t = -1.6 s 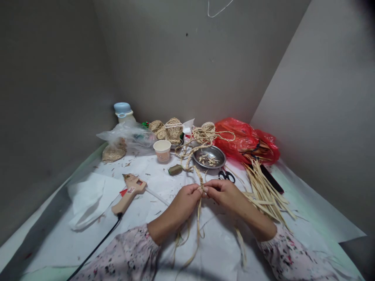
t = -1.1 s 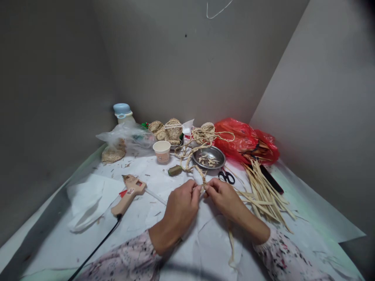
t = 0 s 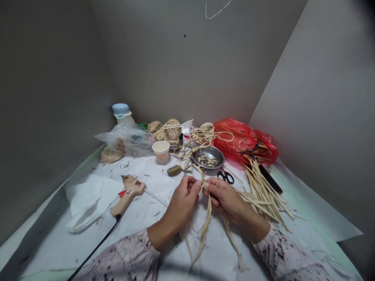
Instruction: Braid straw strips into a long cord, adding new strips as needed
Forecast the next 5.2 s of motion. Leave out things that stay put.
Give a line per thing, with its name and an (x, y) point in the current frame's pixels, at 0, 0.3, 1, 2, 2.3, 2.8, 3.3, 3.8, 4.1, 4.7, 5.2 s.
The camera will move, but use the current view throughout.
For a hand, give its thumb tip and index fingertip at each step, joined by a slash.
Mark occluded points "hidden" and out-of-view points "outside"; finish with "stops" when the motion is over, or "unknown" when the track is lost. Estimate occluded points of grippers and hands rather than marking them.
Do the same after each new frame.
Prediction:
braided straw cord: (203, 176) (200, 179) (196, 181) (204, 181) (201, 179) (200, 180) (201, 179) (202, 178) (206, 175) (203, 176) (198, 179)
left hand: (200, 182)/(199, 184) (206, 187)/(203, 197) unknown
right hand: (204, 183)/(206, 190) (202, 188)/(204, 196) (205, 197)/(202, 200) (205, 184)/(206, 193) (203, 185)/(202, 195) (204, 189)/(203, 196) (203, 187)/(202, 193) (203, 183)/(202, 188) (208, 178)/(208, 187) (203, 182)/(205, 187) (203, 188)/(199, 191)

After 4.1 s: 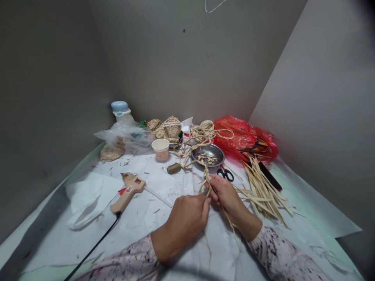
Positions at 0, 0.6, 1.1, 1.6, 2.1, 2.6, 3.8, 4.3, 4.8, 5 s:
braided straw cord: (206, 173) (203, 174) (197, 176) (193, 179) (192, 176) (203, 173) (198, 178) (201, 177) (206, 172) (205, 172)
left hand: (209, 201)/(207, 210) (200, 180)/(203, 186) (201, 186)/(198, 198) (199, 184)/(195, 196) (198, 183)/(194, 195) (204, 188)/(202, 200) (199, 191)/(202, 201) (198, 189)/(200, 199) (208, 200)/(208, 209) (200, 184)/(200, 191)
right hand: (208, 176)/(207, 185) (203, 179)/(205, 185) (203, 185)/(198, 189) (200, 199)/(198, 201) (200, 208)/(193, 205) (205, 177)/(205, 184) (200, 190)/(200, 197) (202, 186)/(204, 193) (206, 177)/(206, 186) (206, 179)/(208, 186)

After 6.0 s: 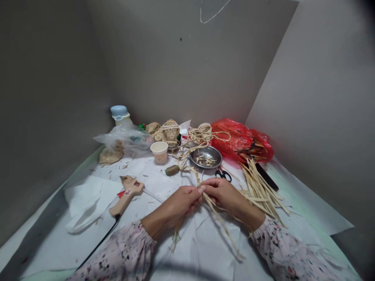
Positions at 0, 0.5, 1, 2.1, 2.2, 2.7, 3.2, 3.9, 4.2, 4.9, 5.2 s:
braided straw cord: (197, 178) (193, 180) (192, 176) (190, 175) (190, 175) (190, 176) (193, 176) (197, 177) (198, 177) (202, 177) (203, 178)
straw strip: hidden hidden hidden (210, 214) (211, 215) (192, 228) (196, 229) (206, 229) (200, 229) (202, 230) (201, 235)
left hand: (205, 187)/(199, 201) (199, 187)/(196, 197) (197, 183)/(196, 193) (196, 181)/(190, 193) (196, 180)/(191, 192) (197, 181)/(193, 194) (200, 183)/(197, 194) (199, 189)/(199, 197) (199, 190)/(200, 198) (197, 188)/(197, 195) (202, 193)/(204, 201)
right hand: (200, 187)/(200, 191) (201, 192)/(196, 194) (205, 197)/(202, 197) (203, 208)/(194, 204) (204, 210)/(195, 208) (206, 209)/(193, 200) (202, 189)/(198, 189) (203, 188)/(199, 188) (200, 188)/(194, 189) (205, 187)/(204, 191) (204, 187)/(203, 190)

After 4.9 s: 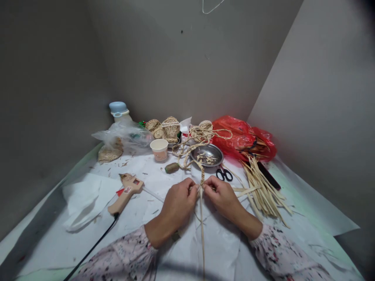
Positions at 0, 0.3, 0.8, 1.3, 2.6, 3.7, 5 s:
braided straw cord: (202, 176) (203, 176) (205, 172) (207, 171) (192, 176) (193, 173) (190, 172)
left hand: (197, 187)/(197, 194) (202, 192)/(205, 200) (204, 200)/(204, 208) (200, 186)/(202, 184) (194, 189)/(191, 195) (196, 180)/(197, 189) (196, 180)/(192, 192)
right hand: (205, 186)/(204, 190) (205, 186)/(204, 189) (205, 181)/(205, 185) (206, 179)/(206, 182) (199, 193)/(192, 191) (214, 177)/(210, 178) (202, 205)/(200, 205)

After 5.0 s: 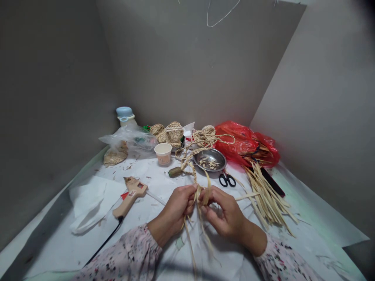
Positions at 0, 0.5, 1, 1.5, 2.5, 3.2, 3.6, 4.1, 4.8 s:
braided straw cord: (195, 176) (195, 177) (200, 179) (202, 179) (204, 181) (205, 181) (207, 180) (208, 178) (212, 176)
straw strip: (207, 190) (206, 192) (187, 231) (188, 232) hidden hidden hidden hidden hidden
left hand: (201, 185)/(197, 197) (203, 185)/(200, 195) (205, 188)/(204, 196) (207, 192)/(204, 201) (207, 195)/(206, 203) (204, 196)/(204, 206) (203, 192)/(203, 204) (206, 205)/(207, 207) (202, 188)/(205, 192)
right hand: (207, 210)/(205, 210) (206, 212)/(204, 214) (210, 187)/(203, 183) (207, 191)/(203, 194) (207, 194)/(205, 197) (208, 196)/(207, 200) (208, 193)/(208, 198) (208, 190)/(205, 193) (211, 185)/(211, 190)

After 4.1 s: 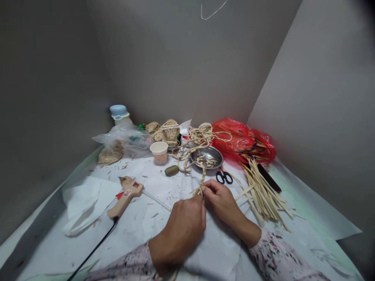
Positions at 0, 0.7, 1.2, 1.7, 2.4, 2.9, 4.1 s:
braided straw cord: (203, 176) (207, 175) (200, 180) (196, 180) (193, 177) (195, 178) (191, 178)
left hand: (202, 204)/(203, 206) (196, 187)/(200, 190) (203, 191)/(201, 203) (199, 189)/(198, 201) (197, 185)/(195, 194) (197, 185)/(196, 195) (196, 184)/(191, 197)
right hand: (203, 188)/(201, 192) (206, 184)/(207, 188) (202, 191)/(202, 196) (203, 190)/(201, 195) (220, 188)/(215, 186) (249, 182)/(244, 183) (204, 217)/(193, 216)

